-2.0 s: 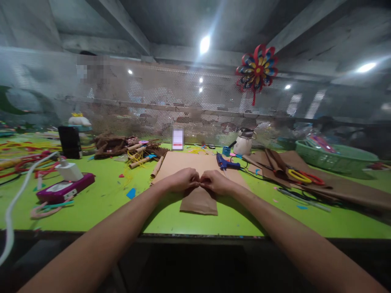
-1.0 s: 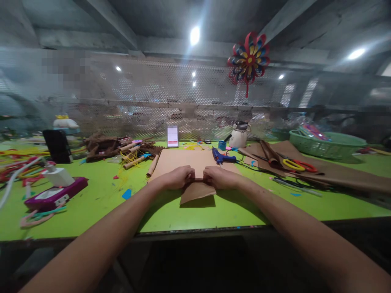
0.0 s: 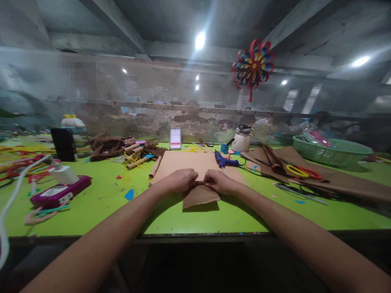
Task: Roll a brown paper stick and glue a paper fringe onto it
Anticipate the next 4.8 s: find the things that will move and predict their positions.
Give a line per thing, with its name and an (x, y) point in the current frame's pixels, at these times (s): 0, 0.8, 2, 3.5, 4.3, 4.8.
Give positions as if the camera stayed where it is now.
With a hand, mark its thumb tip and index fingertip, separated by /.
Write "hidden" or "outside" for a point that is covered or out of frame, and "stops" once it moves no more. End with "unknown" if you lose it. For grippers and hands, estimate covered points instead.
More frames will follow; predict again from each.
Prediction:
left hand: (197, 182)/(194, 185) (186, 185)/(190, 186) unknown
right hand: (207, 184)/(206, 184) (215, 187)/(208, 186) (204, 185)/(206, 188) (204, 180)/(202, 182) (203, 180)/(199, 177) (204, 170)/(206, 178)

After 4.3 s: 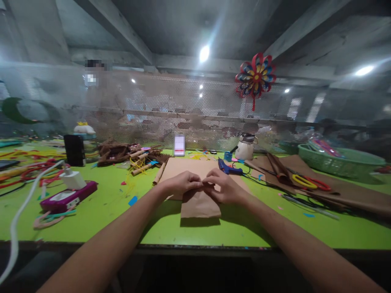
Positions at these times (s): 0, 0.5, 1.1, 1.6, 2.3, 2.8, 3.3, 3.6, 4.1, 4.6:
small partly rolled brown paper sheet: (200, 203) (206, 199) (210, 201) (212, 194) (214, 195) (214, 195) (212, 189) (216, 203) (204, 198) (203, 207)
left hand: (205, 185)/(200, 191) (206, 182)/(205, 184) (208, 182)/(206, 186) (208, 182)/(202, 191) (207, 180)/(203, 187) (208, 180)/(201, 187) (202, 173)/(198, 181) (206, 182)/(203, 189) (210, 186)/(209, 190) (203, 190)/(197, 196)
right hand: (207, 188)/(203, 185) (209, 178)/(211, 186) (213, 178)/(211, 181) (215, 178)/(214, 181) (214, 176)/(214, 179) (215, 178)/(214, 181) (226, 163)/(218, 170) (223, 182)/(211, 168) (218, 184)/(213, 183) (205, 191)/(205, 193)

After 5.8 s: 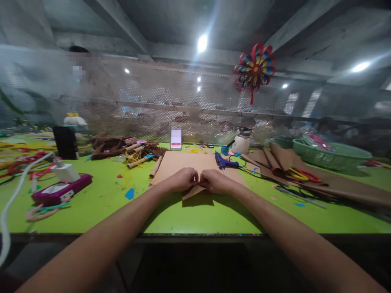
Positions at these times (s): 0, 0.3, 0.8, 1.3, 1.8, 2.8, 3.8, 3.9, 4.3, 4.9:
small partly rolled brown paper sheet: (196, 190) (196, 187) (197, 193) (197, 193) (197, 194) (192, 194) (201, 191) (202, 190) (206, 187) (210, 186)
left hand: (195, 182)/(197, 183) (191, 183)/(191, 183) (181, 186)/(187, 183) (181, 186)/(188, 185) unknown
right hand: (202, 184)/(203, 185) (205, 185)/(205, 185) (212, 187)/(208, 186) (210, 186)/(208, 187) (206, 185)/(207, 186) (207, 180)/(205, 182) (205, 174)/(202, 173) (205, 173)/(204, 176) (207, 171)/(208, 174) (212, 169)/(214, 173)

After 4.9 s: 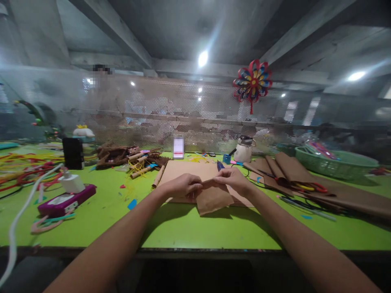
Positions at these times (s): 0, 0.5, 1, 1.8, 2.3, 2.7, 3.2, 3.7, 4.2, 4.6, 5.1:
small partly rolled brown paper sheet: (213, 197) (213, 190) (212, 195) (205, 207) (200, 203) (201, 202) stops
left hand: (204, 187)/(199, 194) (204, 181)/(197, 190) (211, 199)/(217, 207) (201, 190)/(202, 192) (201, 190)/(197, 194) (201, 192)/(199, 192) (202, 192)/(202, 193) (202, 188)/(200, 190) (202, 189)/(202, 190) (200, 190)/(199, 189) (202, 190)/(197, 191)
right hand: (215, 179)/(217, 183) (222, 169)/(217, 174) (221, 193)/(216, 194) (206, 193)/(207, 195) (204, 191)/(203, 192) (205, 193)/(204, 193) (209, 192)/(207, 194) (208, 190)/(204, 191) (205, 191)/(204, 191) (206, 191)/(205, 191) (205, 190)/(208, 191)

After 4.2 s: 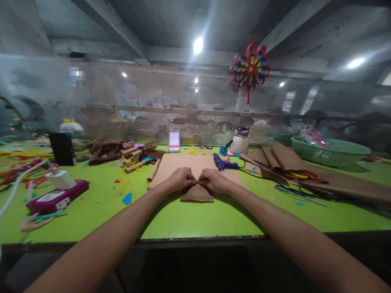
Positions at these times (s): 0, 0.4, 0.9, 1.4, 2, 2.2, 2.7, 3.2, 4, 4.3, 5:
small partly rolled brown paper sheet: (197, 191) (197, 191) (196, 191) (197, 191) (197, 189) (197, 188) (197, 191) (195, 192) (199, 184) (202, 184) (203, 187)
left hand: (197, 182)/(197, 183) (195, 183)/(194, 182) (197, 182)/(193, 183) (190, 184)/(193, 184) (186, 186)/(193, 186) stops
right hand: (200, 183)/(199, 183) (201, 183)/(200, 183) (200, 182)/(203, 183) (206, 185)/(206, 186) (211, 188)/(207, 187) (210, 187)/(207, 187) (210, 187)/(208, 188) (207, 182)/(205, 184) (206, 168)/(203, 163) (204, 165)/(206, 171) (204, 169)/(205, 173)

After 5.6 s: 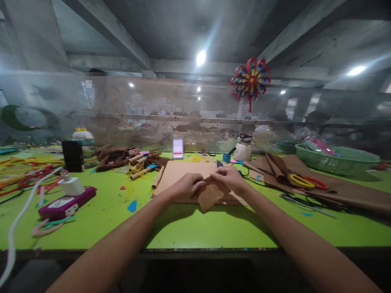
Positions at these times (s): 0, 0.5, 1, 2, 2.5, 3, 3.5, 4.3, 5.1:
small partly rolled brown paper sheet: (211, 194) (213, 190) (211, 190) (204, 194) (205, 203) (201, 200) stops
right hand: (211, 175)/(215, 180) (216, 173)/(218, 177) (213, 173)/(217, 178) (213, 187)/(210, 188) (205, 192)/(204, 192) (205, 191)/(204, 193) (205, 191)/(204, 192) (214, 193)/(212, 194) (208, 193)/(210, 194)

